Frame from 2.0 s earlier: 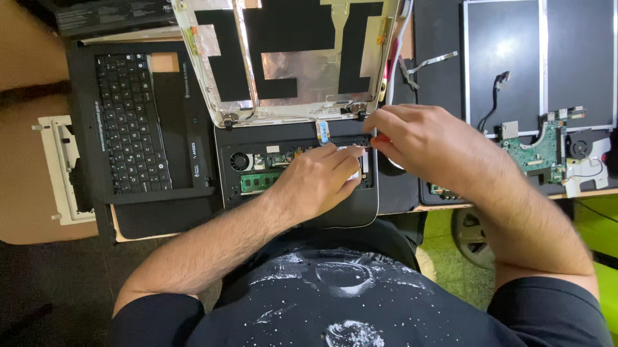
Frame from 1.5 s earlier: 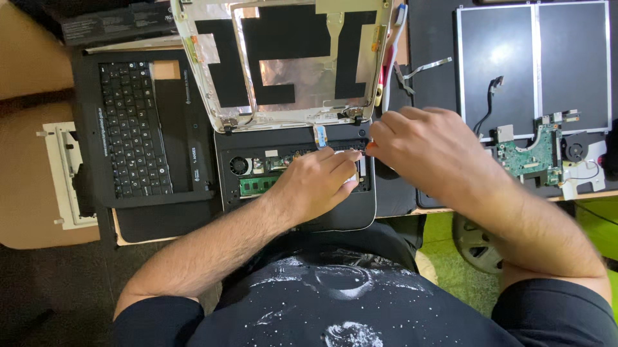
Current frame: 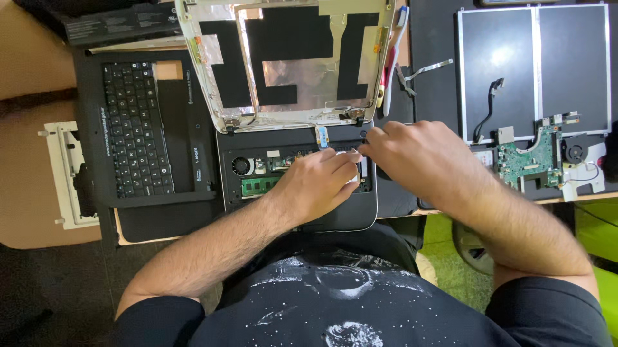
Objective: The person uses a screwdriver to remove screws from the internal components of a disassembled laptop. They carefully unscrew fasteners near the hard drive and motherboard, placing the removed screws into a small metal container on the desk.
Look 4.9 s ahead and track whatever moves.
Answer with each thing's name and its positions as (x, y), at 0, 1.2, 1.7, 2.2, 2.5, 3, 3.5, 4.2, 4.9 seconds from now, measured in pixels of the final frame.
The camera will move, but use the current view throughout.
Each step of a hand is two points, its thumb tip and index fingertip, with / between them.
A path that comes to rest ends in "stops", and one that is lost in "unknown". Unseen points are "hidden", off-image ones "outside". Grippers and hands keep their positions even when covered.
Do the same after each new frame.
orange-handled screwdriver: (365, 148) hidden hidden hidden hidden (455, 171) (424, 166) (421, 167) (346, 173)
left hand: (357, 183)/(354, 171) (357, 183)/(351, 171) (355, 184)/(353, 172) (354, 183)/(353, 171) (355, 179)/(350, 173) (366, 202)/(356, 193) (367, 208)/(363, 190) (352, 183)/(349, 185) (300, 189)/(290, 178)
right hand: (373, 147)/(384, 153) (382, 150)/(382, 151) (377, 149)/(385, 157) (377, 144)/(380, 157) (384, 147)/(381, 151) (441, 166)/(444, 163) (409, 157)/(421, 160) (405, 156)/(416, 160) (345, 172)/(359, 159)

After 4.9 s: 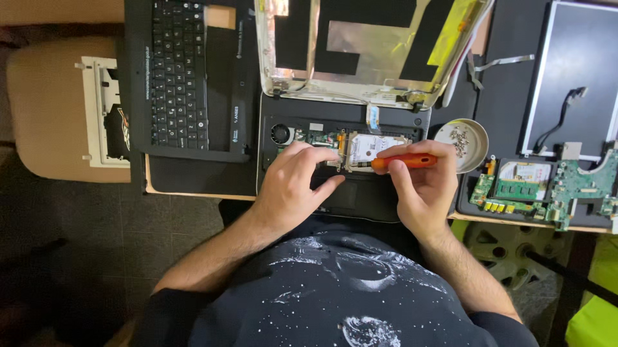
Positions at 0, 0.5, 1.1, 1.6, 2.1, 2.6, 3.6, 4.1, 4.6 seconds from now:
orange-handled screwdriver: (396, 163) (390, 165) (389, 169) (389, 171) (383, 171) (367, 171) (370, 168) (371, 169) (372, 174)
left hand: (340, 170)/(335, 157) (342, 163)/(333, 167) (342, 163)/(338, 163) (341, 161)/(340, 161) (326, 174)/(323, 171) (325, 180)/(321, 170) (328, 182)/(325, 164) (327, 180)/(326, 164) (327, 180)/(324, 169)
right hand: (396, 161)/(413, 150) (390, 163)/(407, 155) (386, 168)/(403, 155) (384, 168)/(399, 161) (375, 171)/(397, 147) (355, 167)/(372, 138) (360, 167)/(383, 134) (362, 169)/(385, 138) (363, 172)/(383, 145)

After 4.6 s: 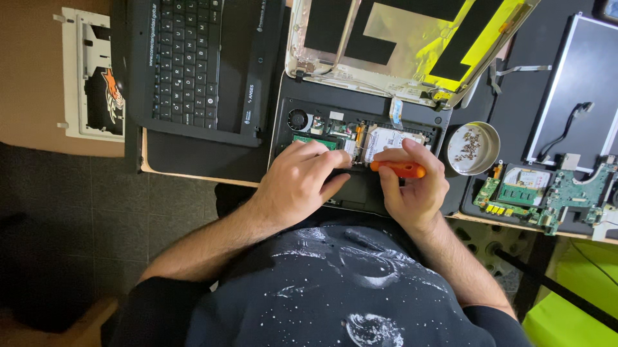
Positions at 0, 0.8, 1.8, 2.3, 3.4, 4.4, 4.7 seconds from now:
orange-handled screwdriver: (393, 169) (389, 170) (385, 169) (385, 166) (370, 169) stops
right hand: (383, 166)/(408, 140) (376, 165)/(396, 141) (373, 164)/(388, 141) (370, 161)/(385, 138) (362, 167)/(376, 161) (367, 166)/(387, 156) (365, 169)/(385, 162)

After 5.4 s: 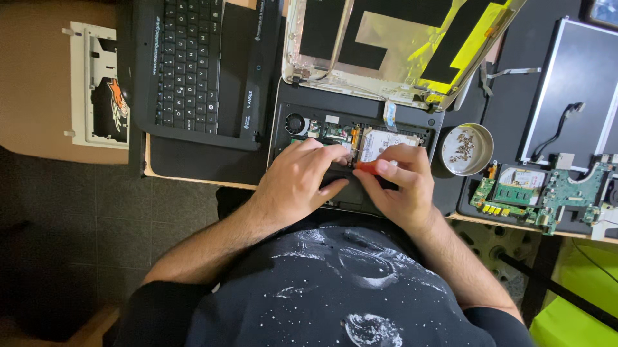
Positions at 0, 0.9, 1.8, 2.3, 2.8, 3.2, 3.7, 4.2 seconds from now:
orange-handled screwdriver: (368, 167) (369, 168) (362, 167) (362, 163) (394, 182) (412, 193) (490, 171) (491, 155)
left hand: (343, 180)/(347, 153) (344, 180)/(347, 153) (343, 180)/(347, 150) (346, 180)/(352, 152) (361, 170)/(363, 152) (367, 176)/(369, 160) stops
right hand: (362, 168)/(380, 159) (361, 167)/(382, 158) (356, 172)/(365, 163) (358, 165)/(366, 159) (384, 182)/(394, 189) (390, 196)/(428, 182) (466, 167)/(519, 171) (472, 149)/(523, 155)

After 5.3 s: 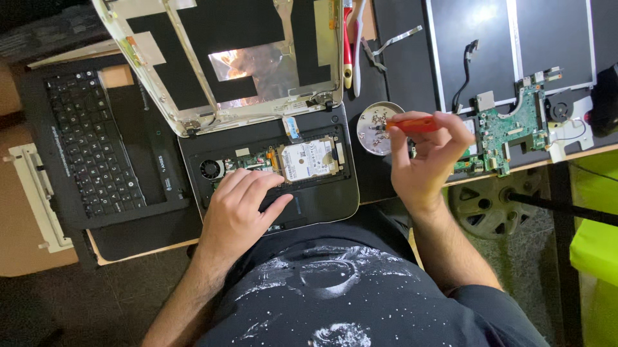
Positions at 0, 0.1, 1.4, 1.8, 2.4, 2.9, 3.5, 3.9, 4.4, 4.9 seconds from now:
orange-handled screwdriver: (409, 125) (412, 124) (313, 157) (311, 159) (287, 140) (283, 140) (278, 143) (261, 148) (262, 146) (261, 142)
left hand: (290, 193)/(283, 181) (290, 192)/(283, 180) (274, 178)/(261, 192) (278, 177)/(262, 183) (274, 179)/(255, 179) stops
right hand: (391, 125)/(438, 113) (391, 126)/(441, 111) (304, 164)/(336, 134) (301, 166)/(335, 141) (274, 146)/(293, 126) (270, 145)/(286, 128) (273, 149)/(276, 126) (263, 153)/(252, 135) (259, 149)/(253, 132) (258, 146)/(251, 125)

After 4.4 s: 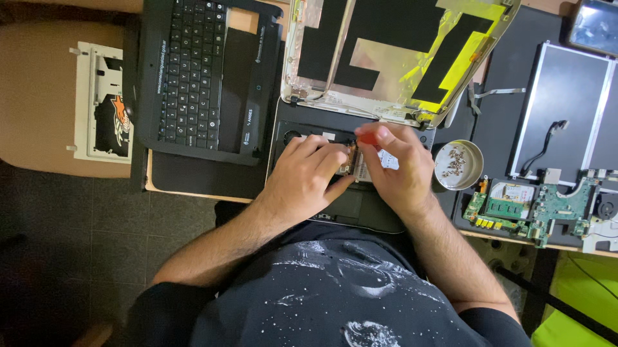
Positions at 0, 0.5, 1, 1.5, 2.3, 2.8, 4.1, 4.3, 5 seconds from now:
orange-handled screwdriver: (369, 138) (369, 134) (371, 135) (371, 135) (372, 138) (374, 139) (420, 178) (408, 190) (426, 213)
left hand: (350, 170)/(344, 164) (352, 170)/(343, 167) (349, 170)/(343, 165) (350, 171)/(344, 165) (348, 170)/(343, 163) (349, 171)/(343, 164) (312, 174)/(301, 163) (315, 177)/(306, 160) (330, 185)/(326, 151)
right hand: (359, 139)/(374, 122) (357, 136)/(377, 115) (357, 136)/(378, 125) (357, 134)/(373, 120) (360, 138)/(384, 131) (357, 139)/(384, 131) (422, 191)/(422, 158) (412, 199)/(407, 172) (410, 218)/(418, 204)

